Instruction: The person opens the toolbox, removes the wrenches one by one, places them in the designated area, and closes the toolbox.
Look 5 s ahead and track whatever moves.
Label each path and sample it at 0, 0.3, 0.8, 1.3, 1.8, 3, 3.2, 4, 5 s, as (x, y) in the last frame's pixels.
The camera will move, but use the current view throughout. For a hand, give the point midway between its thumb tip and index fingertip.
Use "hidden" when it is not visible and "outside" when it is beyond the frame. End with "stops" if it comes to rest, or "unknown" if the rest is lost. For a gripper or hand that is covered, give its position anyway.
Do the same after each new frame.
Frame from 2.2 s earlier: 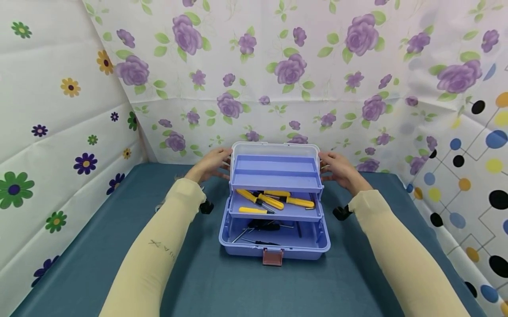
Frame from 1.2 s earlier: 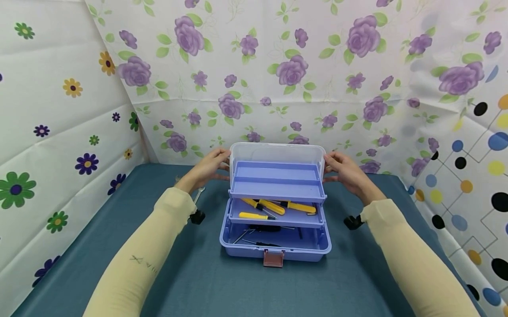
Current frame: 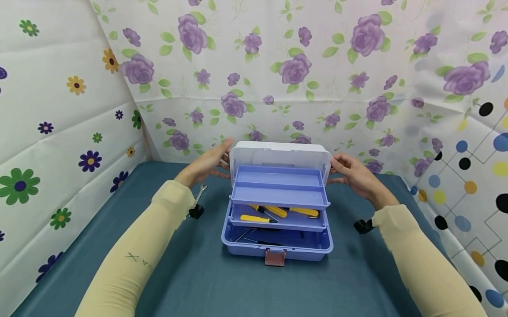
purple toolbox with white lid: (279, 200) (279, 200) (279, 201) (279, 202) (279, 203) (278, 206) (279, 208) (279, 213) (278, 216)
left hand: (233, 150) (235, 148) (233, 155) (233, 152) (232, 151) (234, 157) (233, 162) (231, 182) (229, 206)
right hand: (323, 163) (324, 163) (321, 159) (323, 157) (323, 158) (321, 162) (322, 166) (325, 186) (325, 212)

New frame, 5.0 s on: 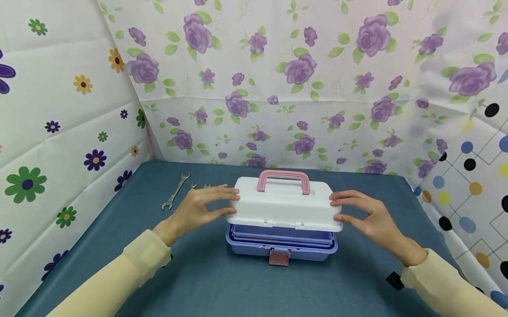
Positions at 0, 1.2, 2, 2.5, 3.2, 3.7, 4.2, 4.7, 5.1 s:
left hand: (235, 205) (235, 229) (239, 229) (243, 229) stops
right hand: (330, 212) (326, 235) stops

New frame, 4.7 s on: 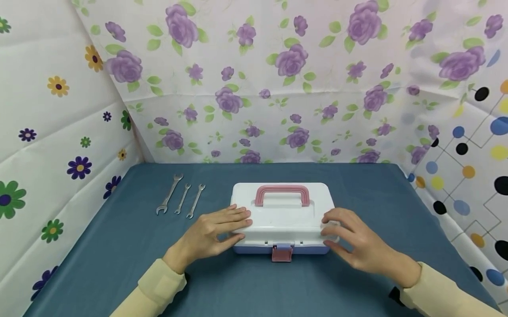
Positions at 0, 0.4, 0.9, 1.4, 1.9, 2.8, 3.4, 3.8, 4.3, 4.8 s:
right hand: (318, 239) (293, 259) (279, 269) (272, 270) (272, 268) (275, 272) (277, 266) (278, 264) (279, 258) (281, 248)

